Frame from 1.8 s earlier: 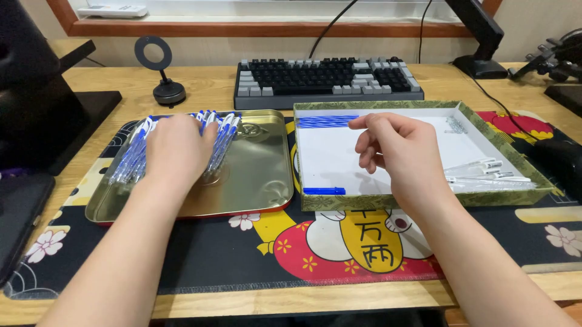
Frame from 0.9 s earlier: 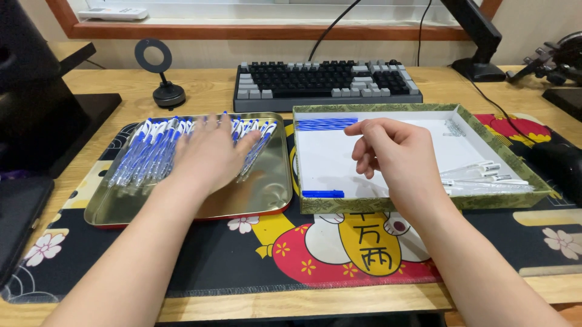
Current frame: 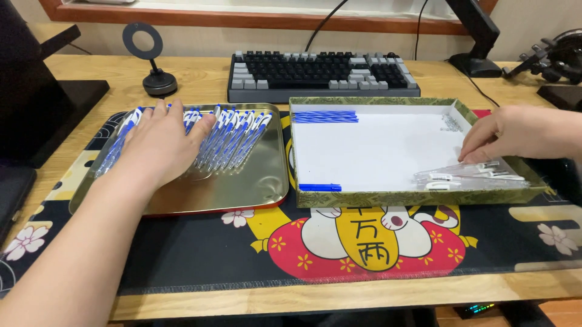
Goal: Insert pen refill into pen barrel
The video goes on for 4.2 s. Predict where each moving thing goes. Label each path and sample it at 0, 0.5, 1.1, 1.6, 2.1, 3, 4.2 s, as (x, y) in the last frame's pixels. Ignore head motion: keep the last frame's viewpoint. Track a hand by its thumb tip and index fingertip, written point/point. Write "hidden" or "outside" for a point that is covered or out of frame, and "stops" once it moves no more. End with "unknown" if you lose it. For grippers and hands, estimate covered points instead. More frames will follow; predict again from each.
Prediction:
bunch of blue and white pens: (198, 138) (175, 143) stops
clear pen barrel with white clip: (462, 168) (457, 169) (351, 112) (359, 113) (350, 121) (338, 118) (301, 102)
small metal spring: hidden hidden hidden hidden (444, 132) (379, 93) hidden
left hand: (213, 114)/(177, 100) (254, 97)/(229, 83) (334, 128)/(346, 112) (344, 131)/(351, 114) (337, 135)/(345, 122) (338, 127)/(338, 117) (303, 110)/(299, 107)
right hand: (466, 161)/(462, 164) (467, 164)/(469, 165) (437, 101)/(437, 106) (442, 130)/(441, 132) (445, 133)/(445, 135) (390, 90)/(382, 85) (355, 150)/(360, 141)

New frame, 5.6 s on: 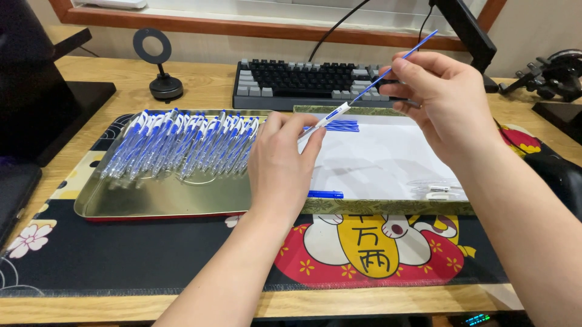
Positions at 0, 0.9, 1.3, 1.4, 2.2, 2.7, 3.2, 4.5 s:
clear pen barrel with white clip: (318, 126) (313, 119) (313, 118) (314, 118) (322, 108) (339, 107) (340, 112) (314, 148)
blue pen plunger tube: hidden (323, 194) (324, 191) (324, 190) (398, 58) (397, 50) (389, 66) (351, 142)
left hand: (321, 130)/(318, 124) (317, 124)/(311, 120) (318, 125)/(311, 121) (318, 125)/(312, 120) (320, 116)/(326, 100) (339, 114)/(345, 97) (340, 119)/(344, 103) (315, 154)/(319, 143)
right hand: (396, 62)/(395, 64) (335, 188)/(328, 189) (331, 191)/(323, 189) (332, 191)/(324, 189) (394, 68)/(389, 58) (386, 60)/(382, 61) (378, 78)/(372, 79) (394, 138)/(371, 154)

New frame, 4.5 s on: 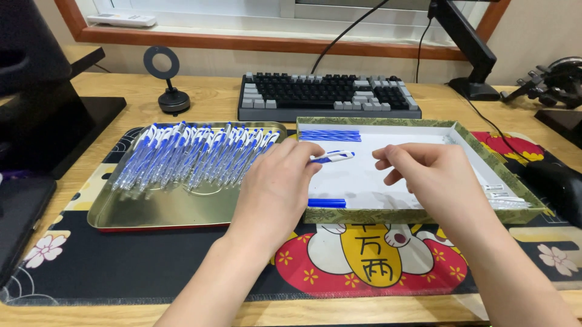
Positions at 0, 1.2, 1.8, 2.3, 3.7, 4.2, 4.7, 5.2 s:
clear pen barrel with white clip: (314, 160) (319, 157) (328, 149) (328, 149) (275, 148) hidden hidden hidden
clear pen barrel with white clip: hidden hidden hidden hidden hidden (459, 191) (462, 193) (431, 152)
blue pen plunger tube: (350, 154) (357, 150) (369, 142) (367, 141) hidden hidden hidden hidden
left hand: (315, 166)/(319, 155) (320, 162)/(324, 139) (326, 154)/(328, 141) (328, 154)/(327, 146) (279, 155)/(281, 159) (295, 140)/(287, 143) (306, 140)/(302, 157) (342, 149)/(342, 132)
right hand: (392, 150)/(370, 165) (378, 155)/(355, 155) (392, 145)/(370, 143) (396, 143)/(371, 140) (401, 152)/(376, 154) (473, 101)/(461, 110) (465, 189)/(460, 189) (429, 149)/(428, 159)

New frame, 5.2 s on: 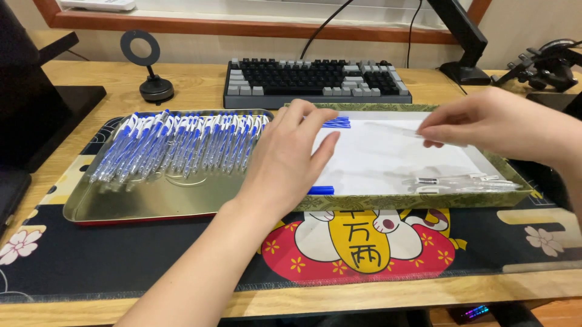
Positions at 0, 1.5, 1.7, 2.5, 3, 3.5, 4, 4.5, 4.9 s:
clear pen barrel with white clip: (423, 135) (317, 114) (316, 116) (316, 110) (325, 118) (327, 117) (331, 118) (321, 117) (308, 113)
small metal spring: hidden hidden hidden (428, 107) (408, 91) (372, 91) hidden hidden hidden
left hand: (333, 135)/(333, 117) (303, 132)/(308, 131) (304, 131)/(307, 131) (300, 127)/(305, 125) (308, 133)/(307, 129) (309, 134)/(309, 129) (307, 133)/(311, 131) (302, 135)/(314, 117) (290, 127)/(306, 114)
right hand: (422, 133)/(421, 144) (434, 128)/(426, 130) (426, 132)/(425, 136) (431, 106)/(428, 107) (417, 85)/(414, 79) (382, 85)/(378, 81) (373, 88)/(371, 84) (361, 93)/(361, 91) (341, 117)/(342, 109)

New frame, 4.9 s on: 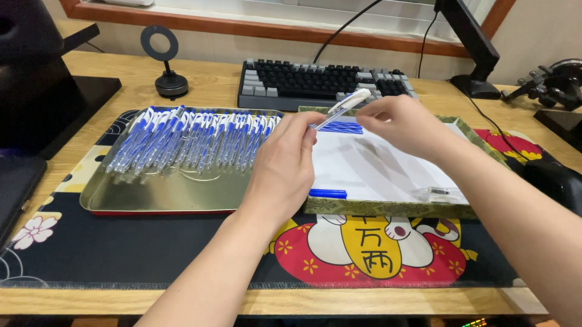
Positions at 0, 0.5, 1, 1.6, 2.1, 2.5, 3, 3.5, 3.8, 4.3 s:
clear pen barrel with white clip: (331, 115) (322, 112) (312, 107) (309, 110) (310, 114) (309, 116) (314, 123) stops
thin blue pen refill: hidden hidden hidden hidden (334, 136) (368, 99) (401, 73) (400, 66) (368, 92) hidden
left hand: (309, 128)/(324, 117) (303, 126)/(314, 117) (301, 121)/(306, 119) (301, 123)/(304, 120) (309, 125)/(306, 126) (306, 125)/(303, 125) (310, 133)/(313, 125) (311, 132)/(313, 121) (312, 130)/(315, 121) (312, 130)/(310, 122)
right hand: (356, 123)/(357, 115) (349, 139)/(347, 124) (342, 141)/(341, 129) (341, 141)/(340, 134) (347, 141)/(350, 136) (368, 113)/(369, 96) (397, 75)/(397, 74) (401, 63)/(392, 63) (368, 92)/(359, 84) (341, 191)/(335, 191)

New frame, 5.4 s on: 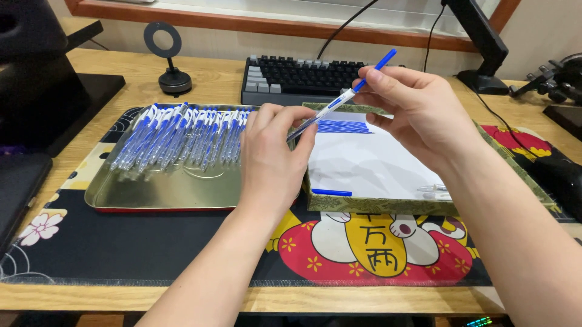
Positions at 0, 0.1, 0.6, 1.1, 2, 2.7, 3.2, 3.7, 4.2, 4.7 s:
clear pen barrel with white clip: (318, 115) (318, 115) (319, 116) (318, 115) (320, 119) (329, 117) (337, 119) (333, 128) (331, 129) (326, 119)
blue pen plunger tube: (376, 70) (373, 71) (372, 73) (370, 74) (358, 90) (372, 113) (379, 121) (375, 128) (378, 123) (373, 109)
left hand: (312, 125)/(315, 117) (313, 127)/(315, 117) (314, 126)/(316, 116) (312, 125)/(314, 115) (313, 130)/(316, 118) (317, 123)/(321, 118) (325, 126)/(336, 113) (324, 135)/(334, 102) (319, 138)/(330, 128) (327, 127)/(325, 115)
right hand: (366, 76)/(359, 76) (363, 77)/(358, 77) (359, 84)/(349, 80) (362, 82)/(349, 77) (370, 83)/(363, 88) (377, 105)/(371, 108) (391, 120)/(377, 121) (379, 127)/(369, 140) (413, 128)/(386, 131) (400, 118)/(376, 115)

